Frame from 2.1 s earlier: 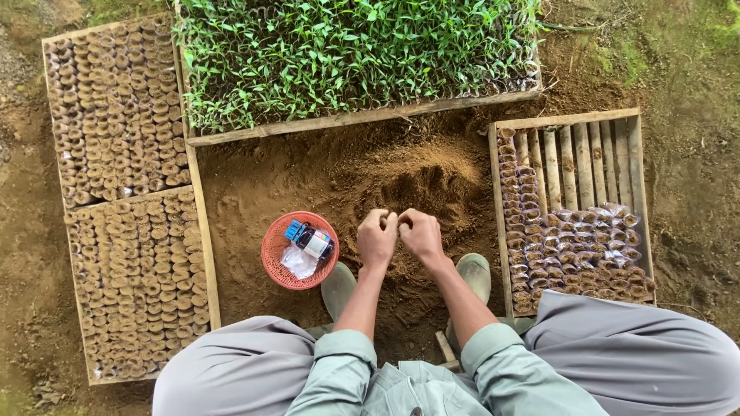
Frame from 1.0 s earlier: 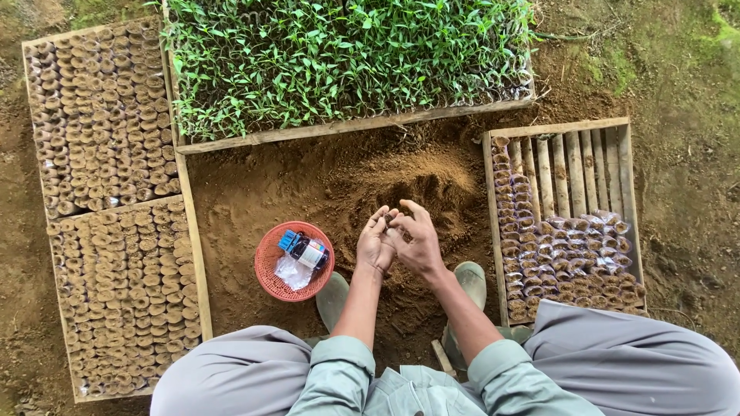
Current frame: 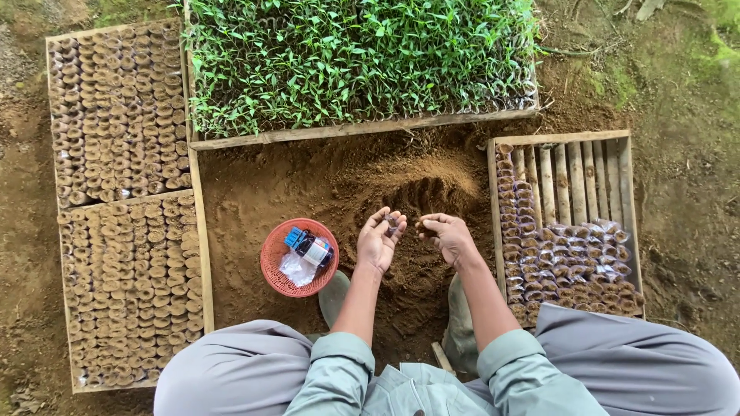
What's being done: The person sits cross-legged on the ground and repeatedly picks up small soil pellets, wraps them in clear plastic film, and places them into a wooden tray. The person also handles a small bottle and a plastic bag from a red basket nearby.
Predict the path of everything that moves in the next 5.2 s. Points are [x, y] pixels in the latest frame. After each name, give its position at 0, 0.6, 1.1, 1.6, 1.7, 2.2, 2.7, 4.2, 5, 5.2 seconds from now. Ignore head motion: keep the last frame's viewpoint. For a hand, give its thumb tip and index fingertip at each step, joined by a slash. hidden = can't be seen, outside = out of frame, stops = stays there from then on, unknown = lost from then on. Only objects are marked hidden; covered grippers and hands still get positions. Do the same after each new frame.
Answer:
right hand: [424, 221]/[422, 218] [402, 222]/[397, 217] [405, 225]/[396, 220] [406, 223]/[406, 221] [403, 224]/[403, 223] [408, 230]/[401, 223] [407, 223]/[405, 219] [404, 224]/[400, 213] [394, 237]/[390, 234] [398, 226]/[397, 227]

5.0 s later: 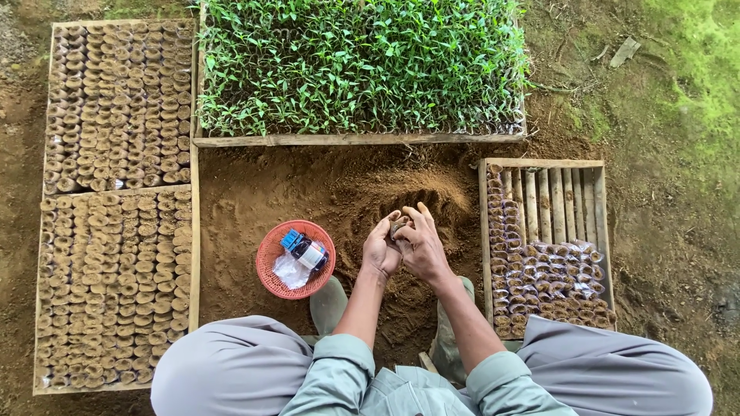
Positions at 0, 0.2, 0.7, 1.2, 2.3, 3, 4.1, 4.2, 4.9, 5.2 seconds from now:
right hand: [399, 241]/[396, 238] [405, 230]/[404, 231] [417, 225]/[415, 219] [416, 232]/[405, 219] [413, 232]/[417, 212] [419, 220]/[417, 215] [399, 220]/[395, 212] [399, 219]/[393, 213] [410, 216]/[418, 206] [419, 216]/[428, 208]

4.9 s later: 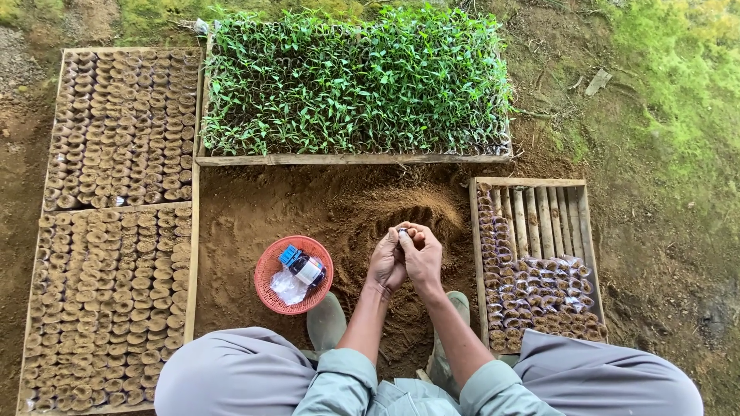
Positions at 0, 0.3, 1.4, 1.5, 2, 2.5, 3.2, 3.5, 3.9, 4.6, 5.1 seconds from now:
left hand: [391, 229]/[407, 224] [380, 223]/[396, 217] [381, 230]/[389, 222] [381, 231]/[387, 222] [383, 226]/[388, 211] [386, 227]/[392, 213] [382, 230]/[391, 221] [382, 229]/[393, 220] [380, 228]/[391, 219] [375, 224]/[388, 214] [387, 224]/[400, 216]
right hand: [408, 228]/[415, 219] [416, 229]/[424, 221] [429, 233]/[430, 231] [422, 250]/[428, 247] [412, 261]/[410, 255] [415, 235]/[404, 224] [413, 231]/[406, 223] [395, 232]/[399, 222] [392, 228]/[396, 218] [419, 230]/[419, 232] [407, 234]/[405, 242]

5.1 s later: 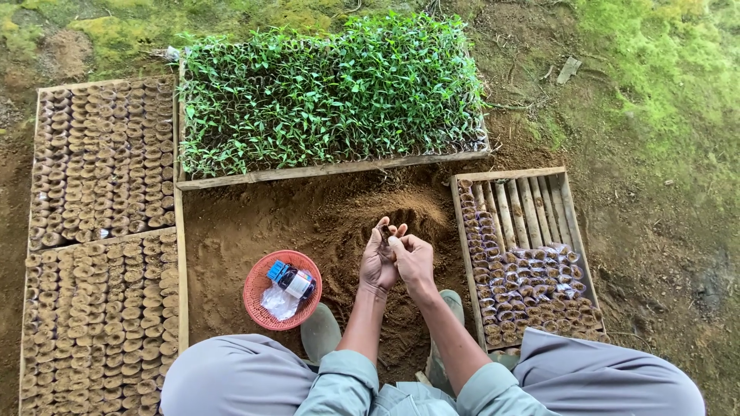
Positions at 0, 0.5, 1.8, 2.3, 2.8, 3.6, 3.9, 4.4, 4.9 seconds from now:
small soil-filled plastic sleeve: [387, 237] [396, 236] [404, 237] [425, 243] [466, 236] [470, 201] [474, 202] [470, 207] [469, 207]
left hand: [373, 228]/[385, 219] [381, 227]/[394, 219] [391, 228]/[402, 221] [413, 234]/[421, 229] [424, 245]/[428, 241] [462, 214]/[460, 198] [457, 215]/[455, 198] [457, 218]/[453, 202] [447, 229]/[443, 214]
right hand: [393, 236]/[391, 244] [403, 232]/[405, 242] [395, 246]/[411, 224] [416, 249]/[428, 227] [456, 238]/[459, 229] [479, 206]/[467, 199] [487, 208]/[468, 202] [469, 209]/[463, 207] [469, 203]/[464, 201]

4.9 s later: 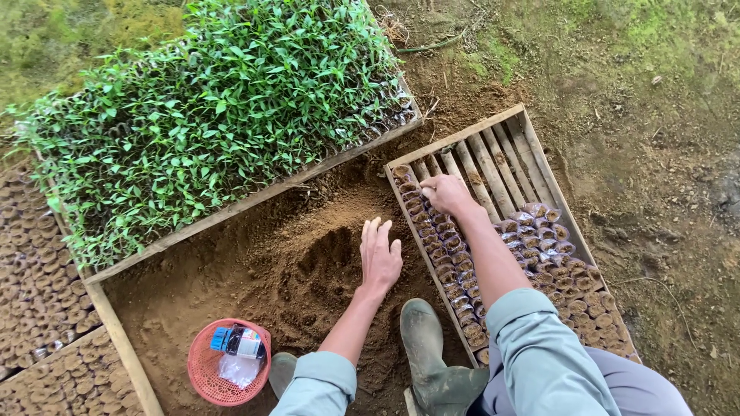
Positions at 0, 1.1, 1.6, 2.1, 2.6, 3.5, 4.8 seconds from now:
small soil-filled plastic sleeve: [427, 194] [454, 196] stops
small clear plastic sleeve: hidden hidden hidden [268, 349] [258, 346] [334, 338] [342, 329]
left hand: [397, 243]/[390, 223] [340, 316]/[342, 324] [261, 357]/[259, 352] [245, 391]/[240, 390] [256, 355]/[265, 357] [324, 334]/[330, 335] [352, 342]/[348, 325]
right hand: [424, 192]/[419, 190] [349, 289]/[352, 292] [281, 339]/[285, 331] [267, 357]/[271, 353] [257, 338]/[256, 343] [338, 329]/[334, 331] [346, 329]/[343, 327]

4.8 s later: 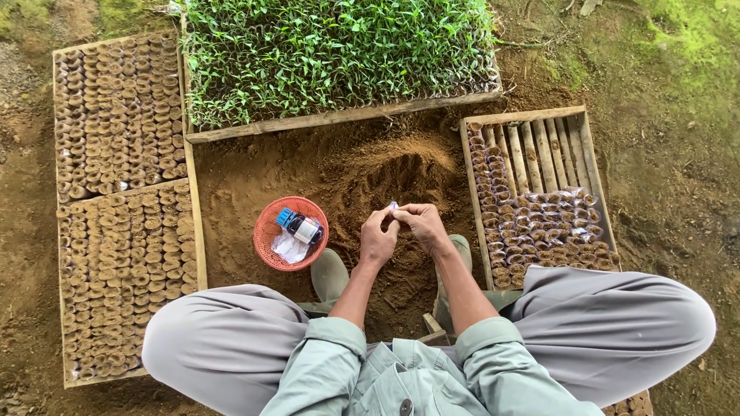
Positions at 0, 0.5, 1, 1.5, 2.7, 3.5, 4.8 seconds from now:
left hand: [398, 221]/[397, 209] [379, 219]/[384, 212] [383, 220]/[388, 213] [389, 220]/[376, 203] [379, 215]/[381, 217] [377, 213]/[378, 210] [384, 216]/[387, 215]

